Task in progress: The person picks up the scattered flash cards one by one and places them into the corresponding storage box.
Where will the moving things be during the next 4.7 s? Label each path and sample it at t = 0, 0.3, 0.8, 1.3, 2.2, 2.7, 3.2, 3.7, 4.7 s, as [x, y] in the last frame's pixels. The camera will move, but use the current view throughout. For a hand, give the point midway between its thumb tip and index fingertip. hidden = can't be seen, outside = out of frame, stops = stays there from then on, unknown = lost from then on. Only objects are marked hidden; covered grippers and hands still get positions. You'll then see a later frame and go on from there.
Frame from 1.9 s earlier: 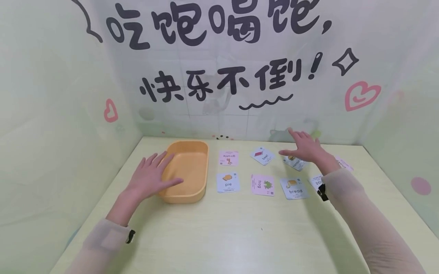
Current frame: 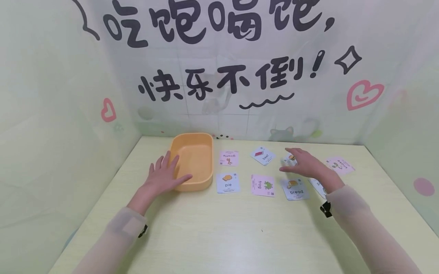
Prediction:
pink frog flash card: [263, 185] [263, 185] [263, 185] [263, 185] [264, 186] [263, 184] [258, 175] [237, 154] [200, 159]
right hand: [276, 159] [270, 167] [263, 177] [261, 183] [261, 186] [260, 184] [257, 170] [239, 150] [202, 155]

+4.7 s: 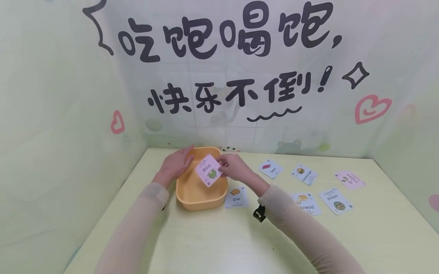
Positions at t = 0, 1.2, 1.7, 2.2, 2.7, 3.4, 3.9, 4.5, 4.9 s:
pink frog flash card: [209, 170] [199, 191] stops
right hand: [211, 166] [198, 185] [200, 182] [224, 175] [252, 176] [286, 182] [300, 187] [301, 195] [300, 202]

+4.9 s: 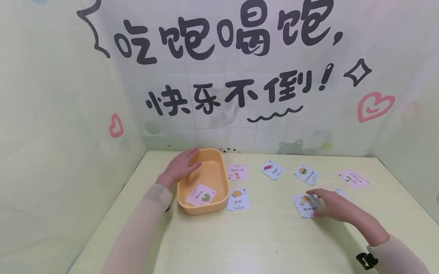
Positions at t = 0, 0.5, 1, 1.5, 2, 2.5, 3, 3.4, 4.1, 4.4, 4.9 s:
blue bread flash card: [309, 205] [309, 206] [308, 205] [307, 204] [305, 204] [298, 205] [289, 199] [281, 195] [264, 185] [257, 182] [242, 178]
right hand: [303, 204] [301, 207] [302, 205] [303, 204] [303, 198] [299, 195] [290, 189] [282, 185] [264, 175] [258, 172] [244, 167]

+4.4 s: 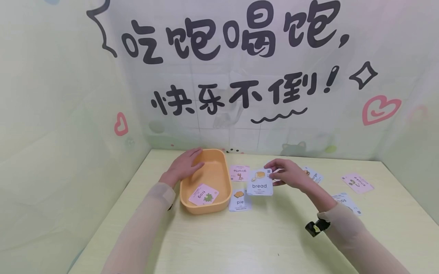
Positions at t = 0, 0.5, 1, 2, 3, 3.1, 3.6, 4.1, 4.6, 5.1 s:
blue bread flash card: [260, 183] [246, 178] [228, 179] [201, 191] [203, 195] [203, 195] [204, 195] stops
right hand: [261, 173] [247, 168] [228, 168] [199, 181] [201, 187] [201, 187] [204, 185] [211, 181] [221, 179] [237, 180]

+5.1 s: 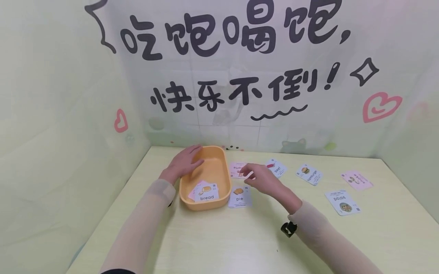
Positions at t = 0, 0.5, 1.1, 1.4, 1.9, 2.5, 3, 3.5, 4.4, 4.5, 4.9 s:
right hand: [236, 178] [259, 178] [275, 177] [281, 178] [295, 180] [314, 186] [328, 189] [339, 196] [340, 202] [340, 202] [334, 203]

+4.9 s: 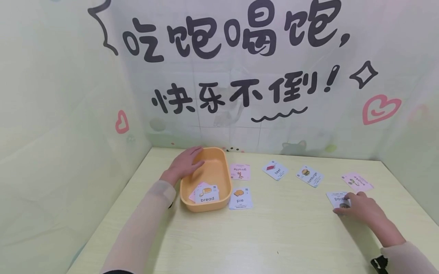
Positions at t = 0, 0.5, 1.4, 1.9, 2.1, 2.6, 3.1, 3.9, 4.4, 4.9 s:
blue salad flash card: [342, 203] [340, 202] [341, 205] [335, 201] [332, 200] [325, 195] [312, 188] [286, 180] [268, 176] [246, 174]

